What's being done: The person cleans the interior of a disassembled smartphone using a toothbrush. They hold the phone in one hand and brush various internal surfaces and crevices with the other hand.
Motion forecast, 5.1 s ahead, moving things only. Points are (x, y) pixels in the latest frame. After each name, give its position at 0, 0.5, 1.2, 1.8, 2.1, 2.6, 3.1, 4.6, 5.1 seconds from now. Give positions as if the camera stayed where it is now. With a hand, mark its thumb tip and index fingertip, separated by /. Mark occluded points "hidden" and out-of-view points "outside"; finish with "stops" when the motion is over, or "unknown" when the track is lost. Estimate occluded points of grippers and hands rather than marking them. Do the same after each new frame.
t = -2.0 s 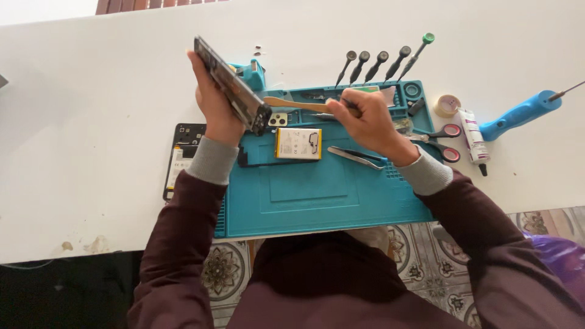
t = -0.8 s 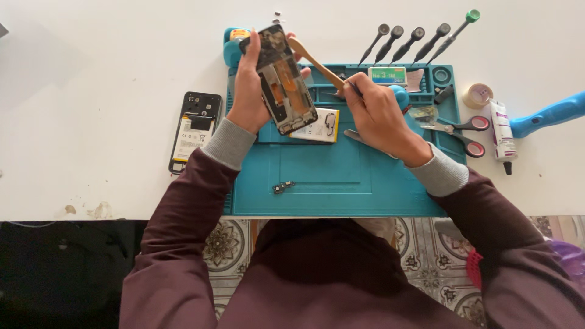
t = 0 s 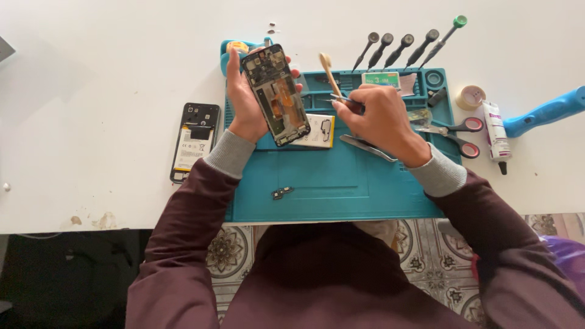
opened smartphone frame: (276, 95) (275, 91) (279, 94) (280, 94) (279, 94) (289, 103) (290, 107) (279, 97) (279, 96)
wooden toothbrush: (334, 85) (320, 100) stops
blue metal-tipped pry tool: (351, 102) (349, 95) (327, 141) (330, 135) (328, 133) (326, 120) (323, 117) (322, 118) (323, 122)
left hand: (229, 52)/(277, 51) (228, 50)/(284, 44) (242, 52)/(288, 46) (245, 53)/(289, 47) (245, 54)/(289, 47) (265, 86)/(306, 59) (269, 107)/(311, 68) (251, 67)/(288, 50) (251, 61)/(287, 49)
right hand: (337, 106)/(349, 109) (337, 97)/(342, 98) (313, 149)/(305, 139) (313, 147)/(307, 138) (313, 145)/(305, 136) (318, 128)/(312, 126) (316, 123)/(314, 123) (315, 119)/(315, 119) (312, 127)/(312, 130)

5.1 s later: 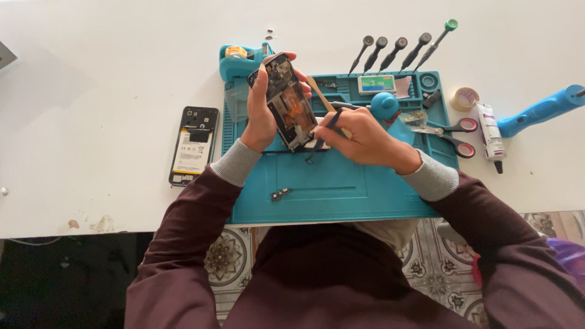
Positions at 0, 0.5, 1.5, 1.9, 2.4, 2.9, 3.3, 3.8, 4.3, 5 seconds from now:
opened smartphone frame: (285, 102) (288, 104) (288, 104) (289, 104) (282, 101) (256, 86) (224, 71) (227, 71) (235, 68) (254, 67)
wooden toothbrush: (326, 105) (326, 105) (326, 105) (326, 105) (326, 105) (328, 106) (315, 90) (305, 116) (309, 110) (309, 111)
blue metal-tipped pry tool: (329, 126) (329, 154) (353, 135) (343, 151) (344, 109) (346, 110) (348, 116) (334, 137) (332, 130) (331, 126)
left hand: (259, 70)/(291, 58) (260, 70)/(292, 58) (262, 71)/(293, 59) (262, 71)/(294, 59) (239, 64)/(285, 57) (205, 66)/(247, 44) (169, 74)/(203, 38) (175, 68)/(211, 38) (182, 65)/(219, 35) (227, 61)/(264, 53)
right hand: (318, 131)/(318, 134) (312, 168)/(309, 163) (318, 148)/(307, 145) (316, 159)/(302, 160) (335, 117)/(344, 106) (334, 120)/(341, 115) (330, 103)/(333, 100) (314, 129)/(310, 119) (319, 123)/(311, 113) (321, 125)/(314, 112)

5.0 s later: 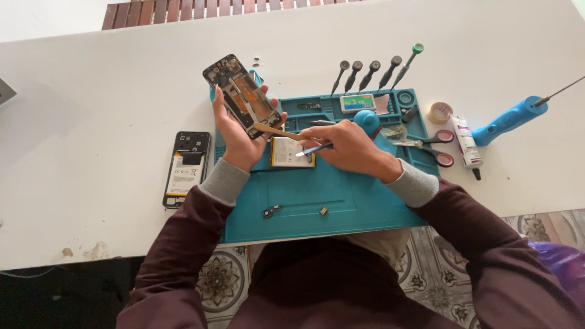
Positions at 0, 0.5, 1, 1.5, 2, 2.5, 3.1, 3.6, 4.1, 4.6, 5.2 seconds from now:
opened smartphone frame: (242, 96) (234, 95) (242, 92) (226, 89) (238, 93) (220, 86) (233, 89) (245, 94) (246, 96) (249, 96) (242, 94)
wooden toothbrush: (292, 136) (293, 135) (289, 145) (294, 127) (287, 146) (295, 125) (293, 131) (288, 140) (286, 145) (289, 141) (291, 136)
blue metal-tipped pry tool: (318, 148) (315, 142) (313, 156) (316, 140) (313, 159) (319, 138) (316, 145) (312, 154) (313, 157) (314, 154) (313, 143)
left hand: (216, 92)/(251, 83) (212, 93)/(245, 85) (216, 96)/(253, 81) (197, 93)/(239, 74) (209, 97)/(249, 79) (193, 92)/(233, 75) (203, 93)/(246, 77) (211, 95)/(256, 81) (212, 95)/(255, 82) (219, 95)/(260, 83) (213, 94)/(255, 81)
right hand: (308, 148)/(301, 136) (310, 147)/(304, 137) (306, 154)/(300, 148) (307, 142)/(307, 135) (302, 156)/(299, 150) (308, 141)/(307, 134) (304, 143)/(307, 140) (301, 152)/(302, 147) (300, 154)/(303, 150) (302, 150)/(304, 146) (304, 149)/(306, 144)

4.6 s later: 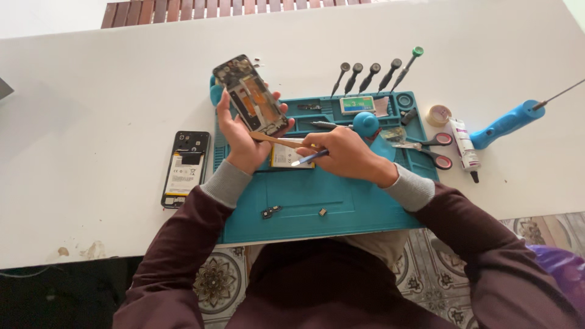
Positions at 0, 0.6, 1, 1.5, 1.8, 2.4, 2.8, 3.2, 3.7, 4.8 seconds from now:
opened smartphone frame: (250, 97) (243, 95) (248, 96) (251, 93) (236, 84) (234, 85) (238, 87) (225, 84) (230, 86) (241, 88)
wooden toothbrush: (289, 143) (291, 138) (289, 143) (289, 146) (289, 136) (295, 135) (291, 141) (298, 125) (298, 123) (295, 138)
blue metal-tipped pry tool: (314, 156) (312, 146) (311, 154) (310, 156) (313, 139) (313, 147) (311, 152) (317, 138) (316, 136) (315, 148)
left hand: (219, 96)/(261, 85) (213, 95)/(255, 83) (218, 94)/(260, 84) (221, 94)/(264, 84) (203, 90)/(252, 73) (202, 94)/(248, 72) (207, 94)/(252, 73) (193, 93)/(237, 70) (197, 93)/(244, 73) (211, 91)/(255, 77)
right hand: (302, 153)/(304, 148) (304, 151)/(306, 146) (300, 152)/(307, 151) (299, 157)/(312, 157) (301, 147)/(323, 150) (303, 147)/(314, 152) (303, 153)/(311, 154) (307, 139)/(320, 146) (307, 137)/(324, 147) (306, 149)/(320, 152)

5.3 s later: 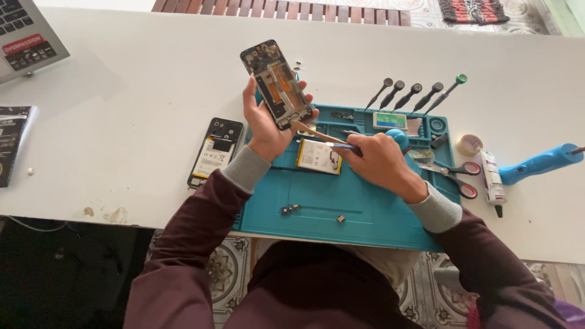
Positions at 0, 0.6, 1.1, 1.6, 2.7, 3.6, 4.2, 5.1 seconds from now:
wooden toothbrush: (326, 138) (325, 132) (325, 130) (322, 139) (318, 147) (317, 146) (320, 139) (322, 138)
blue metal-tipped pry tool: (346, 146) (349, 147) (347, 147) (340, 154) (334, 159) (335, 159) (338, 152) (341, 153)
left hand: (249, 82)/(291, 75) (252, 82)/(293, 75) (253, 84)/(295, 75) (248, 85)/(295, 74) (255, 90)/(300, 78) (260, 91)/(301, 76) (261, 90)/(301, 76) (252, 89)/(293, 72)
right hand: (336, 149)/(352, 156) (335, 148)/(347, 156) (335, 149)/(345, 153) (330, 152)/(340, 156) (326, 157)/(328, 156) (327, 157)/(331, 157) (328, 152)/(340, 158) (329, 151)/(340, 159)

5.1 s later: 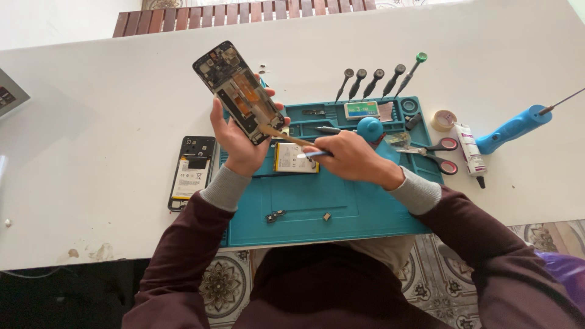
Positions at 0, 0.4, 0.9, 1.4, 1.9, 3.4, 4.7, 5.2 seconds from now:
wooden toothbrush: (297, 142) (298, 134) (300, 131) (303, 128) (304, 128) (297, 141) (292, 151) (292, 152)
blue metal-tipped pry tool: (319, 154) (319, 146) (321, 144) (322, 141) (322, 141) (317, 153) (313, 162) (312, 163)
right hand: (306, 154)/(320, 159) (308, 146)/(325, 155) (309, 144)/(327, 152) (312, 141)/(324, 147) (312, 141)/(325, 148) (306, 152)/(321, 159) (303, 160)/(312, 162) (303, 160)/(315, 164)

